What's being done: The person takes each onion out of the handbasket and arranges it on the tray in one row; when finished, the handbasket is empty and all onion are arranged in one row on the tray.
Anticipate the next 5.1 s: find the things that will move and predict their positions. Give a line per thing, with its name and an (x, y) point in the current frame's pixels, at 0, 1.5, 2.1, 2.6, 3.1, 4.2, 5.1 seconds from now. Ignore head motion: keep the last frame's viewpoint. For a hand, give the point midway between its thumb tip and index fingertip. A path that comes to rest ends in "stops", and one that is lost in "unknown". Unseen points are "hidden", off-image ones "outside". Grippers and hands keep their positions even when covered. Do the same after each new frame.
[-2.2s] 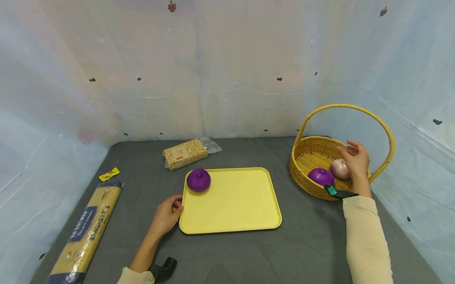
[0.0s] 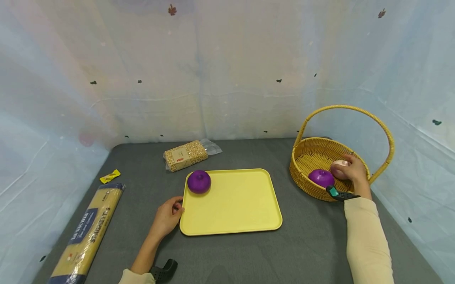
pale pink-white onion: (341, 170) (332, 155) (319, 147) (304, 145) (288, 149) (252, 155) (236, 166)
right hand: (338, 160) (329, 150) (317, 143) (301, 144) (284, 149) (247, 156) (229, 167)

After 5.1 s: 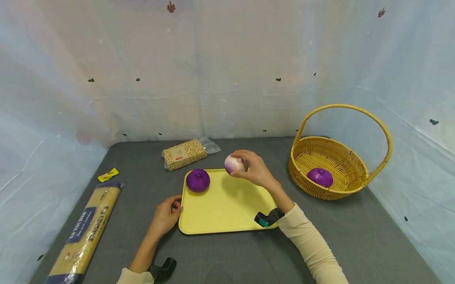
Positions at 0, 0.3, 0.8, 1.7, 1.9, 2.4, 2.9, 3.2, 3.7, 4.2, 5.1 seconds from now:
pale pink-white onion: (235, 165) (232, 168) (228, 174) (225, 178) (224, 179) stops
right hand: (229, 166) (225, 170) (221, 176) (217, 179) (217, 179) (216, 179) (216, 179) (216, 179) (216, 179) (217, 179) (227, 171)

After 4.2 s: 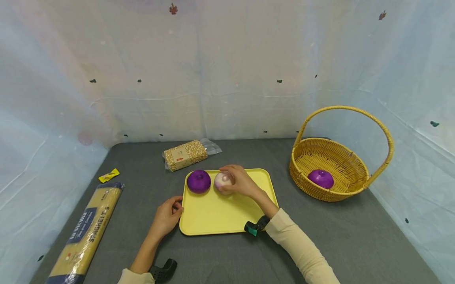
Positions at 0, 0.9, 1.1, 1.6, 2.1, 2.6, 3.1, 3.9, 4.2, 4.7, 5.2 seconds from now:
right hand: (218, 180) (228, 172) (233, 171) (248, 165) (265, 161) (282, 156) (295, 154) (314, 152) (319, 150) (324, 149) (324, 150)

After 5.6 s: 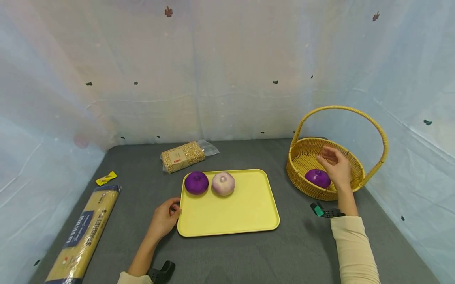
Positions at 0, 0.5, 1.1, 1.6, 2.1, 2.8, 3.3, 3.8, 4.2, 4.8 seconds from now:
purple onion: (318, 179) (318, 179) (318, 179) (318, 179) (318, 179) (316, 177) (316, 176) (317, 175) (319, 171) (316, 160)
right hand: (319, 152) (318, 154) (318, 156) (315, 159) (309, 164) (304, 170) (304, 172) (307, 167) (311, 160) (307, 149)

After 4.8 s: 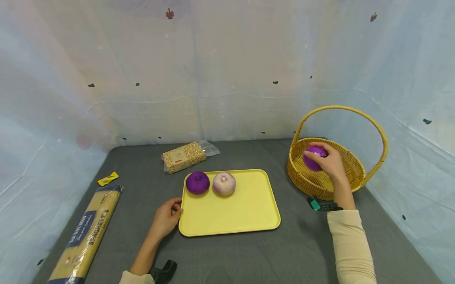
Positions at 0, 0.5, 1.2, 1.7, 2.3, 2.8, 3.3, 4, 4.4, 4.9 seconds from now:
purple onion: (315, 158) (305, 154) (289, 154) (275, 156) (263, 162) (259, 165) (256, 170) (255, 176) (254, 178) (253, 180)
right hand: (307, 149) (297, 144) (278, 146) (264, 150) (250, 157) (246, 161) (244, 166) (242, 172) (242, 174) (241, 176)

